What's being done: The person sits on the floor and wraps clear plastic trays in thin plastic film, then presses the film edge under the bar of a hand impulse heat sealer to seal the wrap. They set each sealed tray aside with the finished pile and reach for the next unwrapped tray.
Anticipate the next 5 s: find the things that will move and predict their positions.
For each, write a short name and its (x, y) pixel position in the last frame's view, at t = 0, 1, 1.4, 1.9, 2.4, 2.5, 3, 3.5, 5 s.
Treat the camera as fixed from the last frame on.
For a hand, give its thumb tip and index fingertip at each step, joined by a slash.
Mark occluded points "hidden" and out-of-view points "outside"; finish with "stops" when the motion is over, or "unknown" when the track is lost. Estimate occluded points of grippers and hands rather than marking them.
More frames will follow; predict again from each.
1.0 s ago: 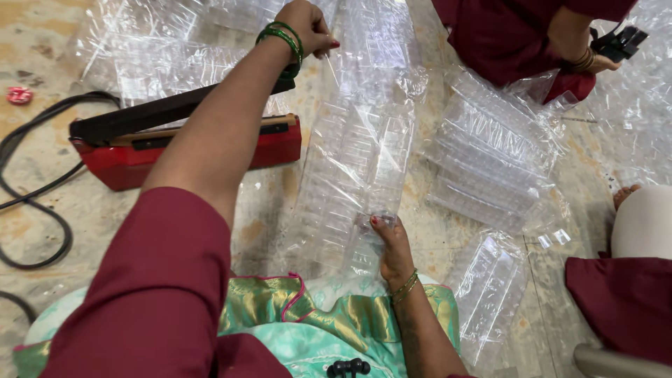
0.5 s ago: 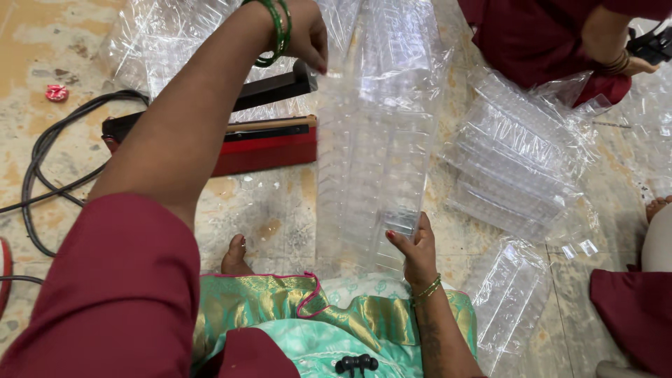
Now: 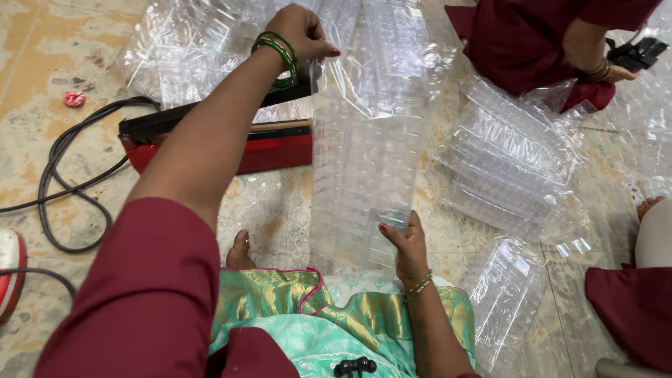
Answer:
clear plastic tray in film: (364, 184) (302, 210) (284, 206) (287, 207) (292, 207) (294, 210) (285, 215) stops
red heat sealer with black press bar: (257, 103) (257, 103) (257, 103) (257, 103) (234, 116) (235, 118) (227, 123) (221, 120) (195, 112)
left hand: (336, 52)/(318, 50) (245, 99)/(231, 100) (231, 94)/(220, 99) (238, 95)/(227, 101) (242, 100)/(231, 104) (238, 100)/(228, 104) (238, 100)/(206, 91) (234, 100)/(204, 86) (230, 100)/(203, 86)
right hand: (382, 228)/(393, 211) (340, 221)/(331, 221) (318, 223)/(314, 224) (367, 94)/(367, 94) (327, 73)/(323, 91) (326, 77)/(323, 95) (324, 84)/(332, 86) (327, 83)/(334, 88) (330, 81)/(335, 88)

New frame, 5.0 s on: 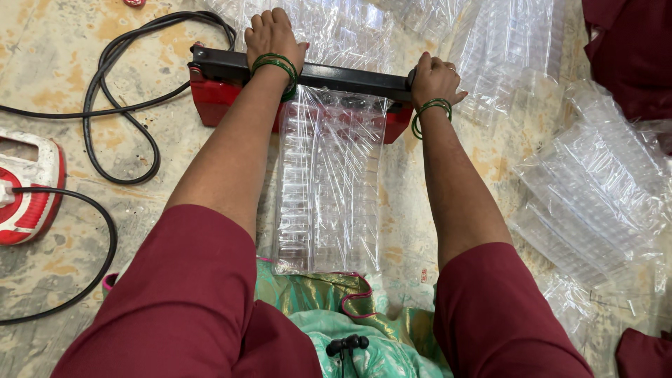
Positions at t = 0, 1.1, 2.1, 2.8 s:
clear plastic tray in film: (330, 189) (334, 163) (360, 125) (532, 50)
left hand: (305, 42)/(279, 17) (315, 103)/(260, 86) (321, 129)/(322, 102) (371, 200)/(366, 157)
right hand: (427, 51)/(426, 60) (353, 208)/(358, 191) (386, 223)/(386, 192) (524, 147)/(518, 137)

